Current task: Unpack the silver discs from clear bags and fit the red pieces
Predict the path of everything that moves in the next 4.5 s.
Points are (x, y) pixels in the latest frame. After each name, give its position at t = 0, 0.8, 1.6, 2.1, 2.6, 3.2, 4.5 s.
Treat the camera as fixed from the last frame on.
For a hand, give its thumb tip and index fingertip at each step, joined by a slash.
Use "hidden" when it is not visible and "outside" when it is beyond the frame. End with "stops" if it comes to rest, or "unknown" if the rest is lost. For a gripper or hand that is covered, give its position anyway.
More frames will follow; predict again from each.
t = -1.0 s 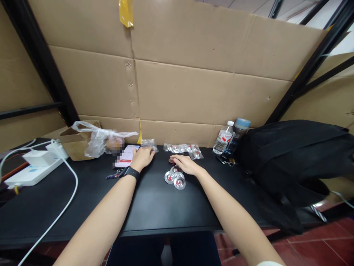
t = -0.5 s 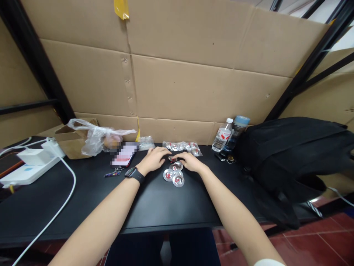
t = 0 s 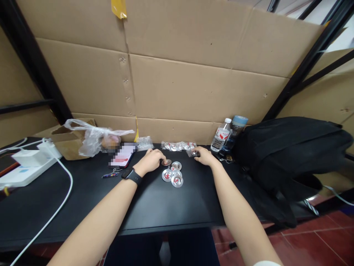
clear plastic bag: (192, 152) (186, 153) (179, 157) (176, 155) (178, 143) (178, 144) (145, 142)
left hand: (156, 162)/(165, 165) (175, 154)/(175, 157) (176, 167)/(177, 163) (173, 153)/(173, 155) (178, 164)/(178, 157) (174, 156)/(175, 158) (152, 150)/(150, 148)
right hand: (197, 159)/(192, 152) (187, 149)/(189, 151) (181, 152)/(183, 154) (180, 155)/(180, 149) (180, 151)/(184, 153) (181, 153)/(183, 153) (177, 156)/(176, 149)

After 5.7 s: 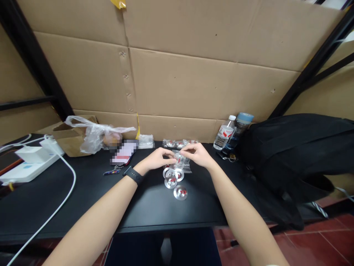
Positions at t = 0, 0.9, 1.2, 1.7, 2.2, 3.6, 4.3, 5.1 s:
clear plastic bag: (182, 161) (176, 151) (181, 144) (180, 144) (146, 141) stops
clear plastic bag: hidden hidden hidden hidden hidden (181, 153) (175, 158) (176, 147)
left hand: (177, 161)/(177, 162) (172, 148)/(170, 141) (179, 163)/(181, 153) (172, 153)/(177, 151) (148, 148)/(150, 146) (175, 156)/(174, 155) (173, 157)/(173, 157) (169, 147)/(167, 142)
right hand: (181, 153)/(180, 155) (181, 155)/(181, 145) (180, 153)/(184, 146) (179, 149)/(181, 146) (186, 152)/(182, 144) (182, 151)/(186, 152) (179, 153)/(181, 154) (181, 151)/(183, 153)

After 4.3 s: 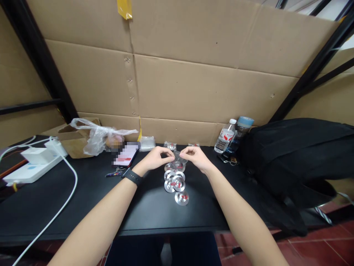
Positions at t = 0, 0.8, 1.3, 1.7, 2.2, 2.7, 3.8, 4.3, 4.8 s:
clear plastic bag: (177, 160) (177, 150) (161, 138) (148, 142) (148, 141) (148, 141) (148, 141) (148, 141) hidden
clear plastic bag: hidden hidden hidden (192, 153) (190, 155) (189, 154) (179, 159) (178, 149) (155, 137)
left hand: (174, 159)/(175, 159) (171, 150)/(169, 144) (164, 148)/(167, 148) (153, 151)/(152, 152) (160, 149)/(161, 145) (166, 152)/(169, 152) (175, 160)/(175, 161) (173, 151)/(170, 146) (156, 145)/(160, 144)
right hand: (181, 155)/(183, 157) (182, 154)/(184, 156) (185, 149)/(183, 151) (194, 158)/(190, 151) (192, 160)/(189, 154) (190, 157)/(190, 155) (183, 152)/(182, 150) (183, 151)/(184, 154) (181, 151)/(180, 152)

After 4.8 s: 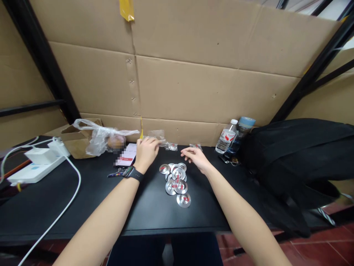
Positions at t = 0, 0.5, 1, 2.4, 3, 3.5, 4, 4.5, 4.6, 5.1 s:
clear plastic bag: (157, 137) (149, 142) (149, 142) (149, 142) (149, 142) hidden hidden hidden hidden hidden
clear plastic bag: (171, 147) (171, 147) (172, 146) (179, 159) (182, 149) (158, 139) (149, 143) stops
silver disc with red piece: hidden hidden hidden (179, 171) (162, 192) stops
left hand: (158, 145)/(161, 145) (155, 153)/(153, 148) (158, 147)/(159, 145) (176, 159)/(175, 161) (178, 164)/(179, 154) (153, 145)/(157, 146) (143, 153)/(149, 149) (149, 153)/(147, 150) (150, 152)/(148, 149) (154, 154)/(154, 150)
right hand: (182, 152)/(181, 153) (179, 156)/(177, 153) (174, 149)/(172, 146) (183, 157)/(181, 152) (182, 152)/(182, 154) (188, 151)/(186, 149) (196, 156)/(193, 148) (196, 154)/(195, 149) stops

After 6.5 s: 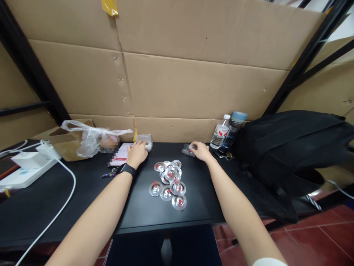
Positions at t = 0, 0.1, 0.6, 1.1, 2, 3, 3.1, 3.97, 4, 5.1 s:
clear plastic bag: (188, 149) (187, 149) (174, 157) (173, 148) (146, 139) (142, 143) stops
silver disc with red piece: (190, 149) (188, 149) (174, 157) (166, 184) stops
silver disc: hidden hidden hidden hidden (166, 163) (168, 153) (169, 153) (186, 154) (187, 155) (193, 156)
small red piece: hidden hidden hidden hidden hidden (171, 152) (172, 152) (165, 157) (165, 157) hidden
left hand: (144, 150)/(147, 145) (144, 149)/(147, 145) (171, 165)/(172, 159) (170, 153)/(171, 155) (146, 144)/(151, 144) (167, 157)/(170, 154) (171, 158)/(172, 155) (161, 156)/(162, 157) (161, 155)/(162, 156) (163, 155)/(165, 155)
right hand: (191, 149)/(190, 148) (191, 148)/(190, 146) (176, 153)/(174, 152) (178, 147)/(177, 143) (172, 165)/(170, 158) (171, 153)/(172, 153) (172, 152)/(173, 151) (185, 158)/(186, 153) (186, 158)/(187, 153) (169, 163)/(167, 151)

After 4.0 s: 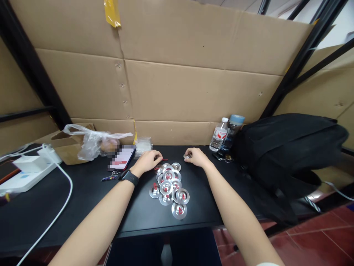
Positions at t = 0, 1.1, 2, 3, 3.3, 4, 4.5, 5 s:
silver disc: hidden (162, 160) (173, 152) hidden hidden hidden hidden hidden
silver disc: hidden hidden hidden (164, 168) (169, 160) (171, 154) (191, 154) (193, 155)
left hand: (161, 158)/(162, 159) (163, 157)/(165, 158) (165, 156)/(165, 155) (170, 173)/(170, 172) (169, 159)/(169, 158) (172, 156)/(170, 156) (162, 160)/(164, 159) (166, 165)/(166, 167)
right hand: (186, 160)/(187, 156) (168, 166)/(167, 154) (172, 160)/(173, 147) (189, 157)/(187, 153) (172, 163)/(169, 157) (171, 158)/(171, 150) (190, 156)/(190, 153) (185, 157)/(184, 154)

